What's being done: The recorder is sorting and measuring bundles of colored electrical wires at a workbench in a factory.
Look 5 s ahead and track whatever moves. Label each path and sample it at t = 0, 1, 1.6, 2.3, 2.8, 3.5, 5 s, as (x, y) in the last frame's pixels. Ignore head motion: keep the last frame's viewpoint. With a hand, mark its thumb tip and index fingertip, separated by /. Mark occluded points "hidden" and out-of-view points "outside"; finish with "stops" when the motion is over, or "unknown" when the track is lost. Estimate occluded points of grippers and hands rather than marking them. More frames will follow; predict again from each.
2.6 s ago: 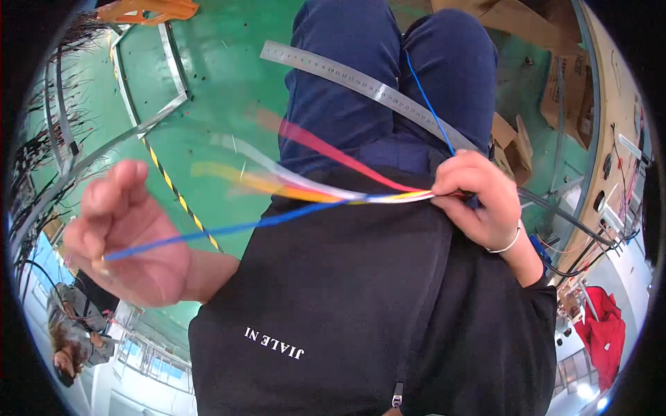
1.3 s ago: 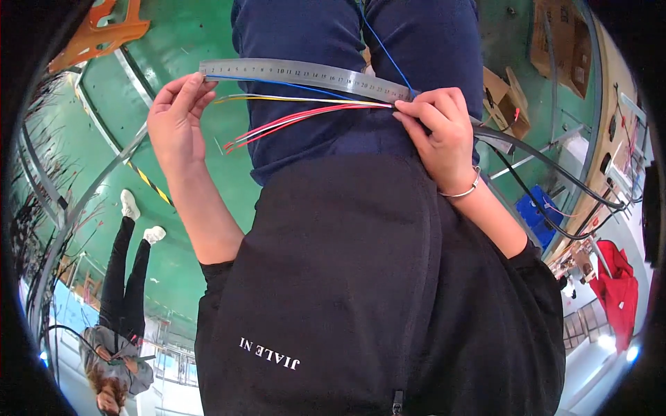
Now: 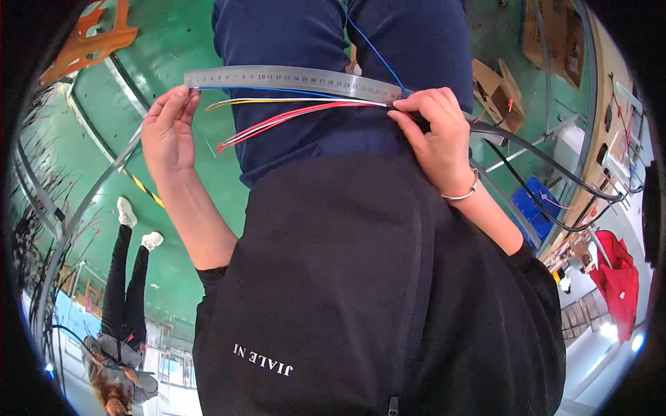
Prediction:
black cable harness with colored wires: (385, 105) (382, 108) (383, 110) (399, 109) (392, 113) (374, 112) (369, 103)
steel ruler: (328, 80) (318, 88) (310, 87) (343, 86) (318, 88) (297, 85) (301, 78)
left hand: (178, 92)/(180, 87) (177, 104)/(180, 99) (180, 101)/(189, 93) (181, 100)/(188, 91) (193, 102)/(195, 90) (187, 98)/(187, 93) (181, 120)/(166, 107)
right hand: (398, 115)/(404, 107) (398, 114)/(402, 106) (398, 112)/(400, 105) (408, 117)/(412, 111) (403, 113)/(408, 108) (392, 113)/(391, 106) (380, 107)/(381, 100)

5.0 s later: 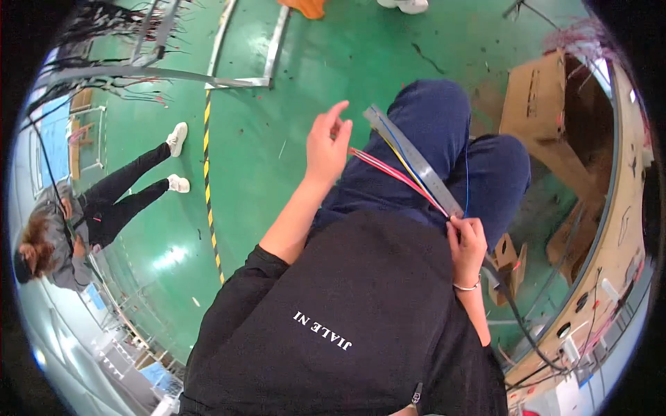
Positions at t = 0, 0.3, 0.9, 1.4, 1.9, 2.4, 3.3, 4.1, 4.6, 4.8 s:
black cable harness with colored wires: (448, 217) (449, 221) (461, 214) (459, 205) (462, 219) (451, 227) stops
steel ruler: (425, 173) (427, 172) (440, 174) (431, 160) (439, 174) (434, 186) (433, 185) (430, 181) stops
left hand: (349, 124)/(348, 106) (361, 130)/(361, 108) (373, 141)/(389, 116) (366, 143)/(380, 111) (377, 149)/(393, 121) (384, 125)/(371, 101) (384, 122)/(377, 108) (375, 159)/(382, 150) (378, 147)/(382, 144) (378, 141)/(380, 139)
right hand: (452, 225)/(456, 221) (453, 228)/(457, 225) (459, 219)/(462, 214) (456, 211)/(459, 207) (459, 219)/(461, 215) (454, 234)/(458, 230) (457, 233)/(460, 228) stops

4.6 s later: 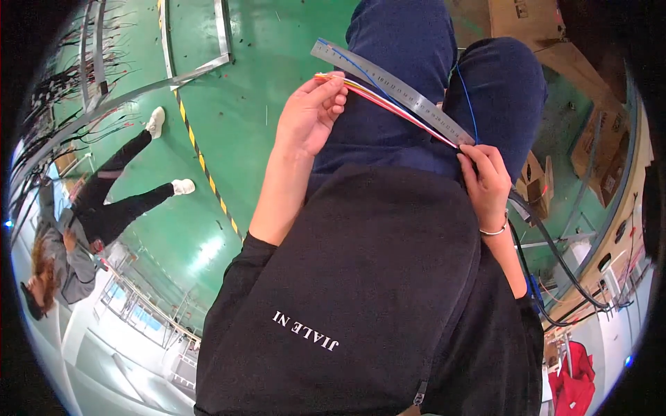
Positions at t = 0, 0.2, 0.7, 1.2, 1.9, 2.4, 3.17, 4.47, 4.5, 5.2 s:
black cable harness with colored wires: (458, 149) (456, 148) (451, 141) (452, 138) (448, 132) (445, 132) (438, 127) (468, 136) (473, 138) (538, 130)
steel ruler: (414, 101) (414, 101) (412, 100) (412, 101) (415, 106) (416, 108) (411, 107) (438, 125) stops
left hand: (335, 80)/(341, 75) (331, 73)/(334, 70) (329, 66)/(324, 65) (326, 65)/(319, 63) (328, 69)/(332, 63) (323, 63)/(328, 61) (319, 64)/(324, 64) (465, 108)/(485, 90) (463, 114)/(480, 99) (542, 125)/(526, 124)
right hand: (465, 155)/(468, 146) (464, 156)/(467, 146) (460, 150)/(461, 139) (461, 148)/(461, 136) (454, 139)/(458, 129) (450, 141)/(457, 137) (444, 136)/(450, 130) (472, 143)/(489, 143) (477, 146)/(495, 144) (546, 173)/(544, 153)

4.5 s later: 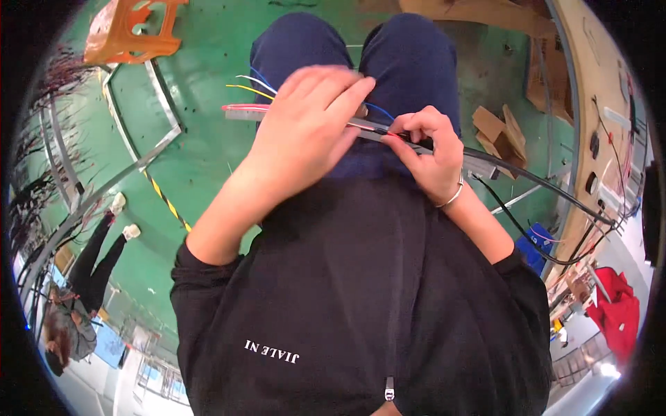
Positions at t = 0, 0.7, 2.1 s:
black cable harness with colored wires: (381, 131) (436, 92) (479, 107)
left hand: (353, 116)/(362, 96) (422, 88)/(413, 96) (479, 107)/(446, 131)
right hand: (390, 136)/(403, 127) (473, 129)/(465, 110) (529, 152)/(518, 131)

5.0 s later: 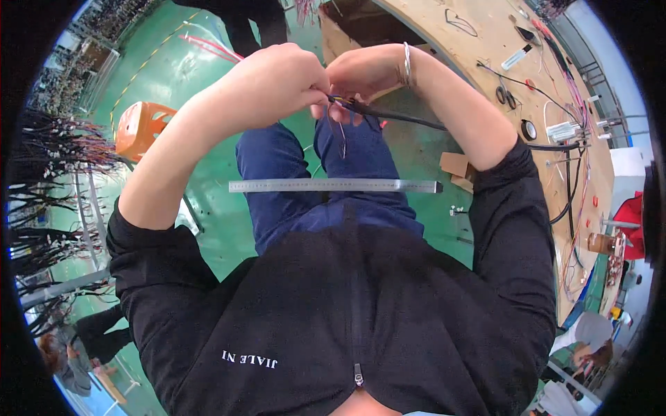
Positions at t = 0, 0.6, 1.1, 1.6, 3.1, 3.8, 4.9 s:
black cable harness with colored wires: (337, 100) (311, 158) (309, 149) (322, 144) (314, 188) (285, 177) (285, 171)
left hand: (319, 98)/(311, 103) (299, 170)/(300, 160) (295, 153)/(298, 151) (305, 149)/(310, 147) (306, 194)/(306, 180) (216, 103)/(218, 92) (189, 123)/(202, 111)
right hand: (317, 89)/(320, 114) (270, 54)/(260, 63) (303, 76)/(315, 79) (374, 146)/(372, 136) (273, 59)/(258, 71) (245, 132)/(238, 131) (242, 133)/(232, 137)

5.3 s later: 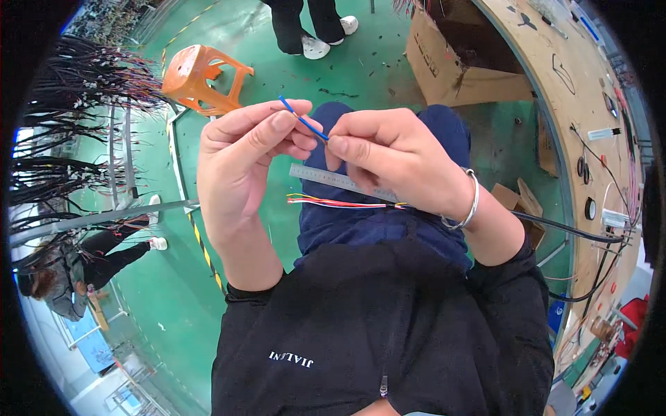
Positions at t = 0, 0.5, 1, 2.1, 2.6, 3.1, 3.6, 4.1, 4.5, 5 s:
black cable harness with colored wires: (393, 206) (382, 202) (384, 200) (382, 206) (386, 201) (396, 192) (400, 190) (411, 197) (416, 208) (418, 212)
left hand: (277, 116)/(297, 104) (277, 114)/(298, 113) (291, 134)/(307, 117) (225, 135)/(234, 129) (215, 163)/(221, 162) (207, 183)/(210, 180) (216, 185)/(220, 183) (226, 183)/(230, 182) (234, 184)/(237, 183) (247, 188)/(251, 187)
right hand: (336, 144)/(338, 168) (330, 145)/(325, 134) (337, 139)/(324, 141) (315, 158)/(303, 166) (346, 177)/(342, 185) (378, 183)/(376, 188) (390, 183)/(391, 187) (406, 191)/(407, 196) (408, 201)/(415, 209) (413, 205)/(421, 212)

